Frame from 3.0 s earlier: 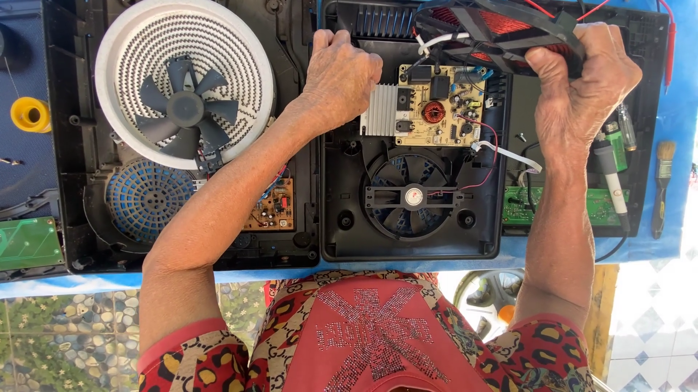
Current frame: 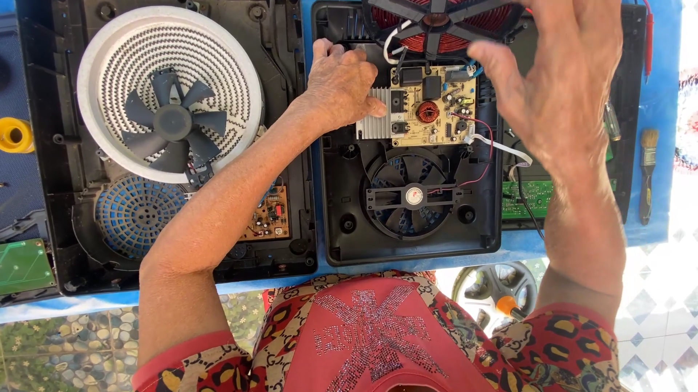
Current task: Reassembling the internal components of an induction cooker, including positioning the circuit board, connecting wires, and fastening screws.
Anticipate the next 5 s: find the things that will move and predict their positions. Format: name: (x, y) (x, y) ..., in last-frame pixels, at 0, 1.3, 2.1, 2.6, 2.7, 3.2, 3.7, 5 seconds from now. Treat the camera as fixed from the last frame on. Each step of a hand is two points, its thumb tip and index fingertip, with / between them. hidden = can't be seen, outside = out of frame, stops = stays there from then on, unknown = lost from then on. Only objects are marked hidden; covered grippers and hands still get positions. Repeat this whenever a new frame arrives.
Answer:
right hand: (482, 65)/(508, 5) (509, 131)/(519, 129) (609, 138)/(611, 132) (577, 80)/(577, 75) (565, 74)/(566, 69) (545, 66)/(543, 63) (579, 73)/(569, 62) (395, 129)/(393, 124)

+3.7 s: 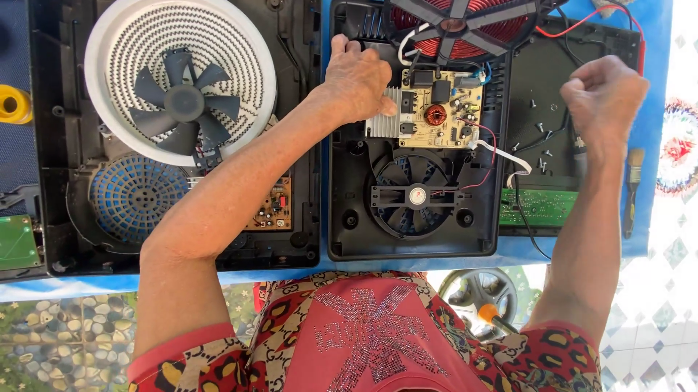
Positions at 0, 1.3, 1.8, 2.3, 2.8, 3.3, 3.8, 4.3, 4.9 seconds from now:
small silver screw: hidden hidden hidden hidden (401, 106) (389, 129) hidden hidden hidden
left hand: (397, 114)/(371, 95) (399, 114)/(371, 102) (393, 103)/(383, 76) (398, 104)/(400, 102) (394, 103)/(386, 112) (387, 122)/(378, 132) (354, 109)/(359, 102) (365, 123)/(364, 102) (370, 130)/(367, 95)
right hand: (579, 91)/(570, 80) (406, 129)/(407, 123) (406, 123)/(410, 118) (413, 101)/(431, 96) (399, 105)/(403, 101) (393, 112)/(396, 120) (392, 122)/(389, 128) (379, 124)/(385, 125) (376, 127)/(388, 123)

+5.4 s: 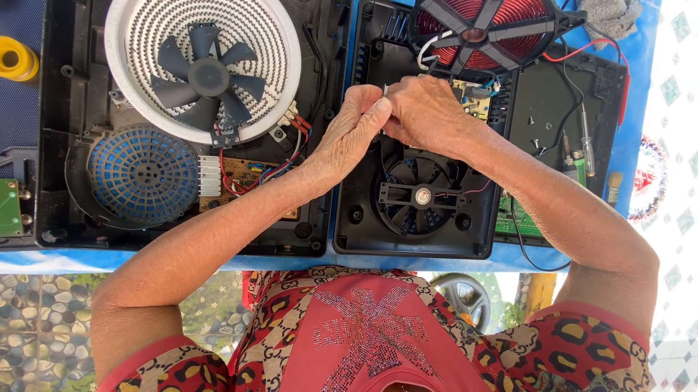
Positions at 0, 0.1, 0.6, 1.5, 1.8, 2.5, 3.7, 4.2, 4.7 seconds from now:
left hand: (397, 121)/(389, 92) (393, 119)/(386, 89) (390, 110)/(382, 92) (390, 110)/(386, 95) (389, 112)/(385, 95) (389, 116)/(385, 97) (399, 116)/(385, 105) (394, 120)/(392, 104) (407, 121)/(403, 111)
right hand: (391, 122)/(402, 123) (391, 121)/(402, 123) (386, 118)/(396, 121) (389, 119)/(394, 116) (391, 119)/(399, 121) (391, 119)/(397, 121) (389, 122)/(394, 121) (488, 117)/(489, 116) (615, 151)/(617, 146)

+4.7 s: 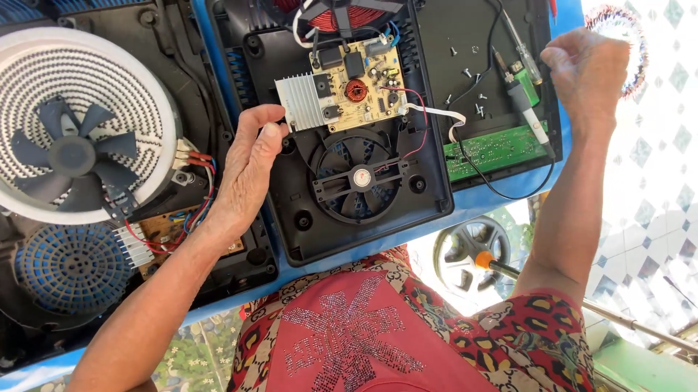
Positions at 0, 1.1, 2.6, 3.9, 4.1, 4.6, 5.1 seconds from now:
clear-handled tester screwdriver: (521, 50) (521, 50) (528, 20) (315, 104) (315, 104) (301, 116) (287, 126)
left hand: (271, 132)/(287, 111) (275, 142)/(280, 125) (305, 176)/(285, 134) (307, 176)/(285, 141) stops
right hand: (550, 51)/(550, 46) (542, 78)/(543, 74) outside (303, 108)/(304, 72) (301, 107)/(302, 71) (285, 118)/(265, 91) (271, 122)/(268, 113)

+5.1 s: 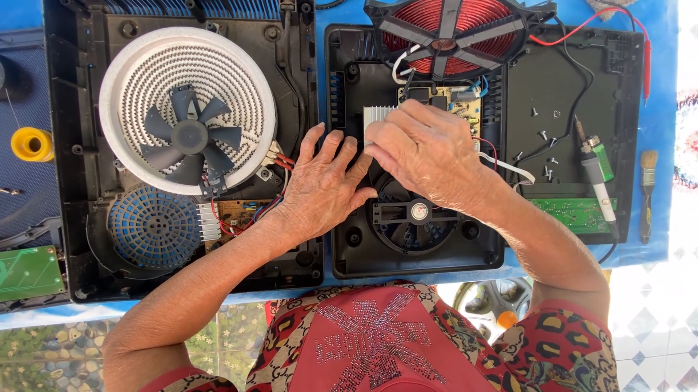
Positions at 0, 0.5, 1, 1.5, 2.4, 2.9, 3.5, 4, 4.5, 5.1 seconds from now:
clear-handled tester screwdriver: (373, 145) (370, 144) (368, 143) (372, 139) (378, 132) (387, 127) (394, 132) (415, 122) (407, 126) (398, 131)
left hand: (376, 193)/(364, 157) (377, 193)/(363, 159) (377, 194)/(365, 157) (379, 193)/(365, 156) (375, 193)/(365, 158) (384, 141)/(377, 123) (400, 146)/(398, 138) (408, 154)/(397, 128) (403, 157)/(391, 145) (398, 146)/(390, 143)
right hand: (370, 141)/(371, 134) (351, 143)/(369, 132) (361, 141)/(368, 136) (362, 144)/(349, 136) (366, 135)/(374, 126) (369, 138)/(398, 124) (392, 134)/(392, 121) (394, 114)/(433, 128) (400, 149)/(385, 143) (381, 128)/(398, 127)

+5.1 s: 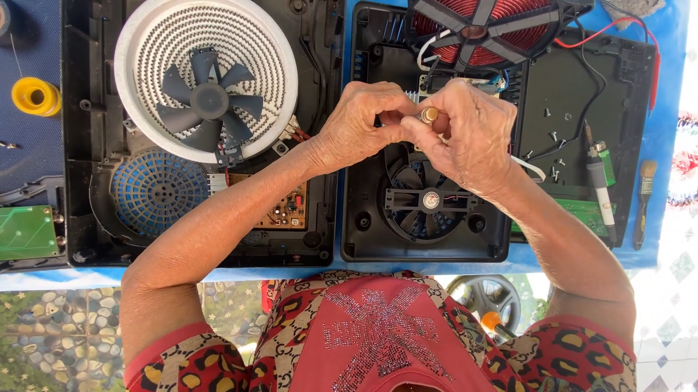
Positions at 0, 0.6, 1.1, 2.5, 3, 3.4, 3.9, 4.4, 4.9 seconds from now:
clear-handled tester screwdriver: (425, 115) (427, 117) (441, 131) (428, 116) (431, 125) (421, 115) (433, 122) (665, 140) (609, 47)
left hand: (424, 130)/(417, 127) (425, 132)/(422, 129) (429, 142)/(427, 139) (421, 130)/(424, 131) (418, 135)/(432, 126) (413, 129)/(415, 129) (411, 124)/(414, 129) (399, 106)/(411, 92) (420, 25)/outside
right hand: (408, 111)/(426, 111) (413, 121)/(417, 109) (418, 130)/(441, 125) (418, 121)/(418, 110) (417, 131)/(421, 118) (406, 124)/(412, 112) (407, 122)/(431, 120) outside (550, 68)/(580, 42)

